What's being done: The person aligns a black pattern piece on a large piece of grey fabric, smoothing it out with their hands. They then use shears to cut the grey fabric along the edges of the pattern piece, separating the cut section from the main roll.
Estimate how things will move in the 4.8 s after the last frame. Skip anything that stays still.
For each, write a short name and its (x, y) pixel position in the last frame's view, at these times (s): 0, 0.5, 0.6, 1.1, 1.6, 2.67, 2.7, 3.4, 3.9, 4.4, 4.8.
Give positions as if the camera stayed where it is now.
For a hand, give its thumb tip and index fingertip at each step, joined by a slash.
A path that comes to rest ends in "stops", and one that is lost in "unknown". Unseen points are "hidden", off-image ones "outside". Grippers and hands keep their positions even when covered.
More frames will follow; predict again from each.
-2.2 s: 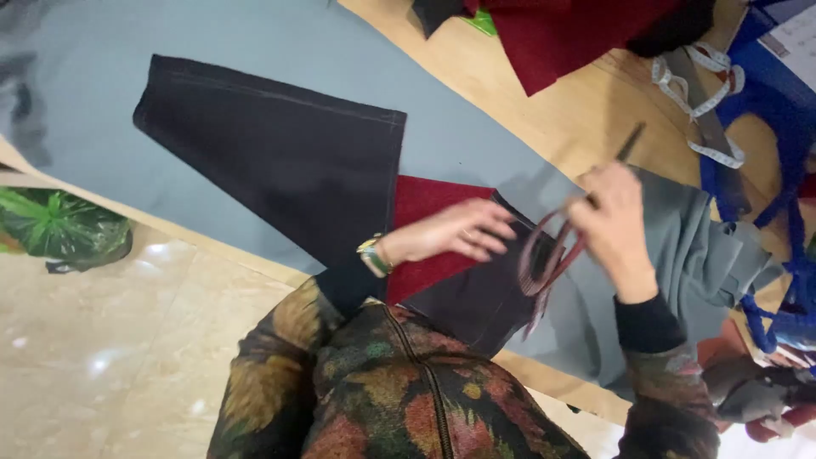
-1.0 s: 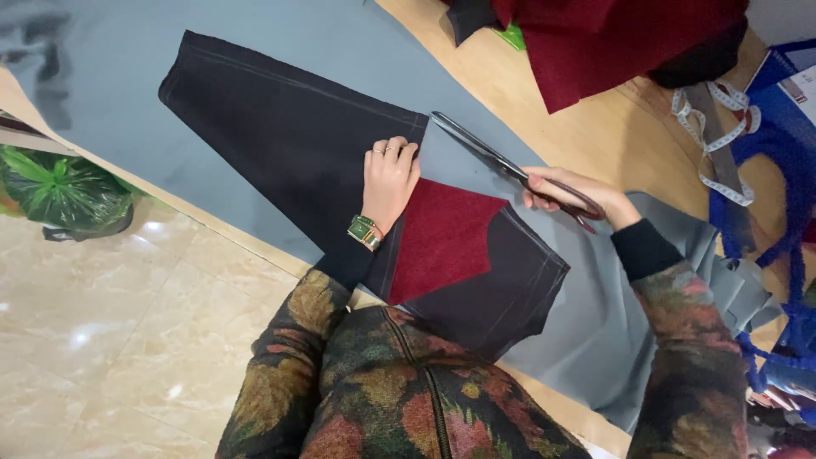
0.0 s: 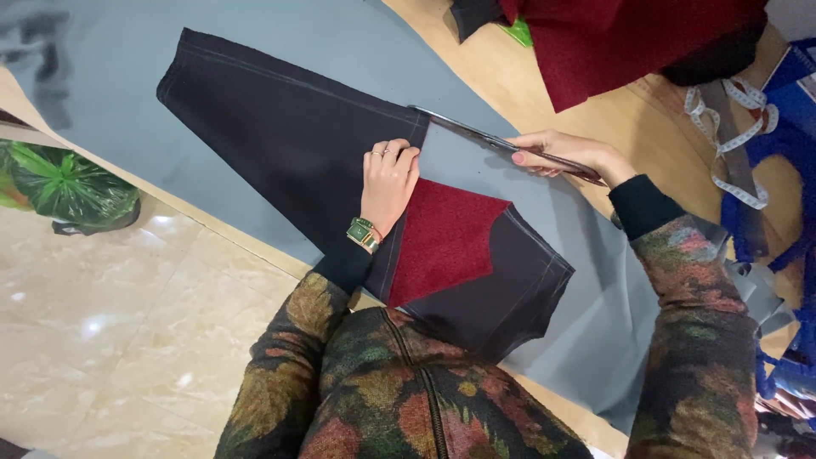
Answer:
large tailor's shears: (513, 147) (566, 146) (609, 134) (684, 151) (669, 180) stops
black pattern piece with red underside: (351, 185) (351, 185) (351, 185) (351, 185) (351, 186) (324, 128) (318, 102) (355, 114) (329, 132) (317, 132) (320, 138)
left hand: (416, 157)/(417, 153) (422, 160)/(417, 155) (421, 159)/(418, 155) (406, 158)/(416, 147) (406, 153)/(415, 143) outside outside (160, 32)/(143, 29) (118, 41)/(121, 42) (95, 33)/(104, 34) (114, 34)/outside
right hand: (508, 160)/(494, 159) (543, 153)/(552, 127) (584, 155)/(605, 139) (677, 186)/(698, 127) (639, 203)/(673, 188) (603, 320)/(615, 325) (622, 318)/(638, 322) (540, 305)/(555, 295) (538, 312)/(550, 301) (548, 328)/(562, 317) (538, 306)/(556, 304)

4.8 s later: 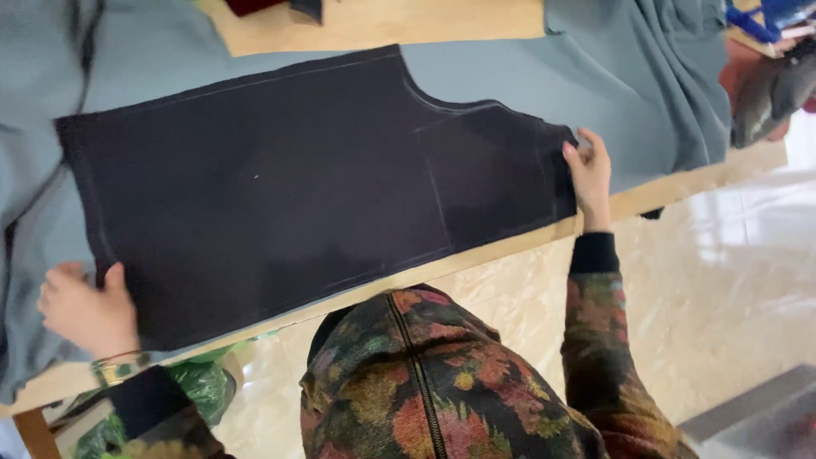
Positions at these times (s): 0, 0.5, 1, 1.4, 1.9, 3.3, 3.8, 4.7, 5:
black pattern piece with red underside: (312, 191) (320, 191) (325, 184) (318, 188) (346, 184) stops
large grey fabric: (45, 204) (45, 204) (45, 204) (45, 204) (45, 204) (101, 268) (111, 264) (108, 279) (90, 277)
left hand: (119, 269)/(76, 272) (431, 260)/(430, 241) (437, 258)/(434, 257) (442, 266)/(436, 261) (389, 226)/(366, 189) (1, 391)/(52, 328) (34, 386)/(24, 397) (81, 354)/(71, 367) (58, 389)/(65, 391)
right hand: (566, 145)/(577, 130) (594, 124)/(594, 119) (572, 113)/(579, 116) (552, 116)/(566, 102) (575, 94)/(592, 74) (237, 228)/(219, 202) (233, 225)/(221, 204) (232, 229)/(221, 208) (238, 225)/(225, 204)

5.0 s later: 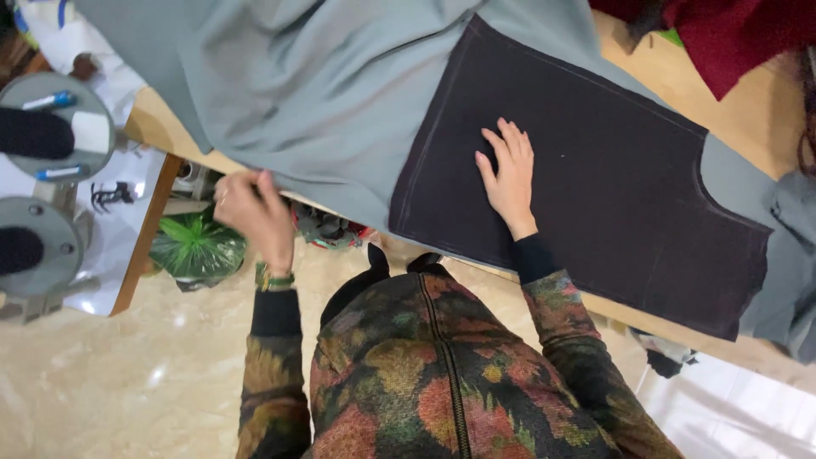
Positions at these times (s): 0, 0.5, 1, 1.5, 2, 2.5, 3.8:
large grey fabric: (351, 108) (366, 95) (342, 60) (396, 51) (401, 41) (406, 29) (399, 92)
left hand: (263, 174)/(262, 180) (357, 162)/(354, 154) (446, 20)/outside (450, 28)/outside (447, 19)/outside (452, 19)/outside (383, 208)/(378, 184)
right hand: (477, 153)/(484, 131) (487, 133)/(493, 108) outside outside unknown

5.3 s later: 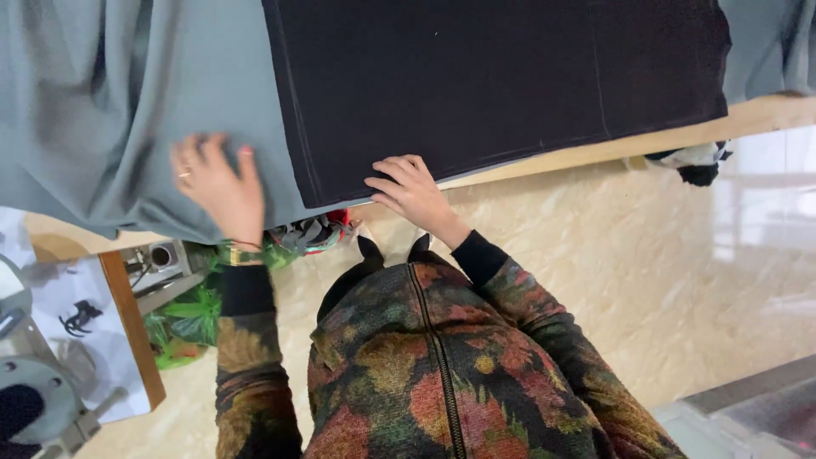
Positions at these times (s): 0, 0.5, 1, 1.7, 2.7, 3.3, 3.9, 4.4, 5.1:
black pattern piece with red underside: (485, 64) (464, 79) (465, 81) (470, 71) (459, 78) (462, 78) (447, 83) (451, 84) (456, 84)
left hand: (250, 152)/(218, 137) (298, 123)/(290, 127) (265, 111)/(264, 120) (254, 40)/(248, 52) (293, 128)/(258, 115) (242, 151)/(239, 162) (252, 170)/(245, 182) (254, 91)/(241, 97) (436, 98)/(422, 76)
right hand: (370, 193)/(368, 180) (388, 177)/(377, 170) (426, 168)/(410, 149) (623, 85)/(641, 67) (672, 98)/(704, 85) (727, 64)/(730, 75) (705, 74)/(715, 72) (687, 43)/(706, 38) (641, 72)/(661, 51)

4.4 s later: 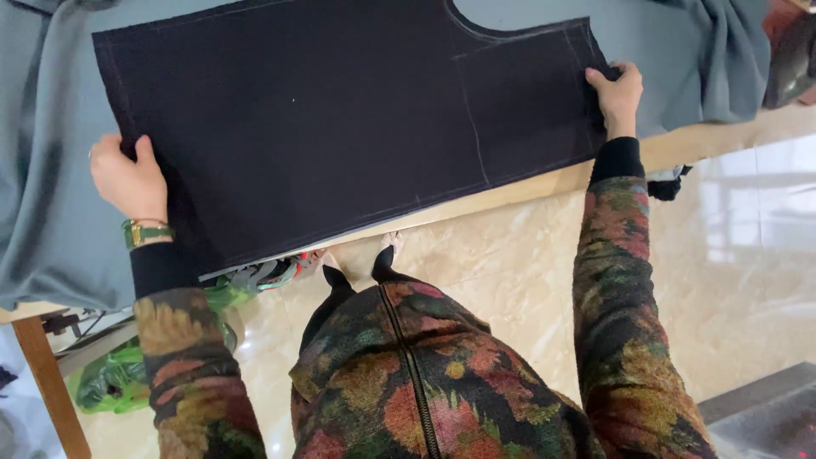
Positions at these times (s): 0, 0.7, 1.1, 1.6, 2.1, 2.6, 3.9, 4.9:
black pattern piece with red underside: (351, 121) (368, 113) stops
large grey fabric: (64, 147) (64, 147) (64, 147) (64, 147) (64, 147) outside (506, 4) (137, 192)
left hand: (144, 139)/(129, 146) (312, 143)/(294, 122) (422, 157)/(419, 119) (443, 112)/(443, 94) (416, 34)/(404, 5) (428, 38)/outside (432, 35)/outside (368, 65)/(332, 36)
right hand: (590, 68)/(610, 62) (537, 102)/(554, 80) (559, 105)/(576, 75) (570, 60)/(589, 37) (607, 42)/(618, 36) (635, 23)/(662, 3) (631, 30)/outside (688, 13)/outside

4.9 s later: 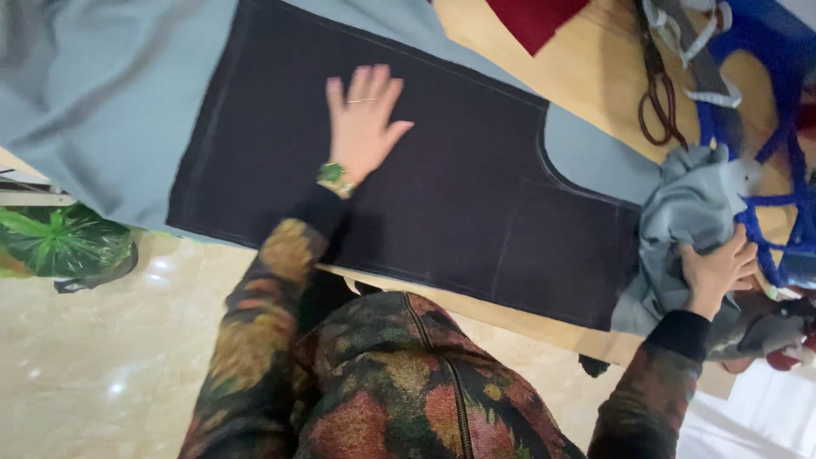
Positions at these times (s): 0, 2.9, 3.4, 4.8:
large grey fabric: (134, 89) (115, 11) (152, 43) hidden
left hand: (410, 122)/(396, 80) outside (231, 11)/outside outside
right hand: (682, 244)/(741, 224) outside outside unknown

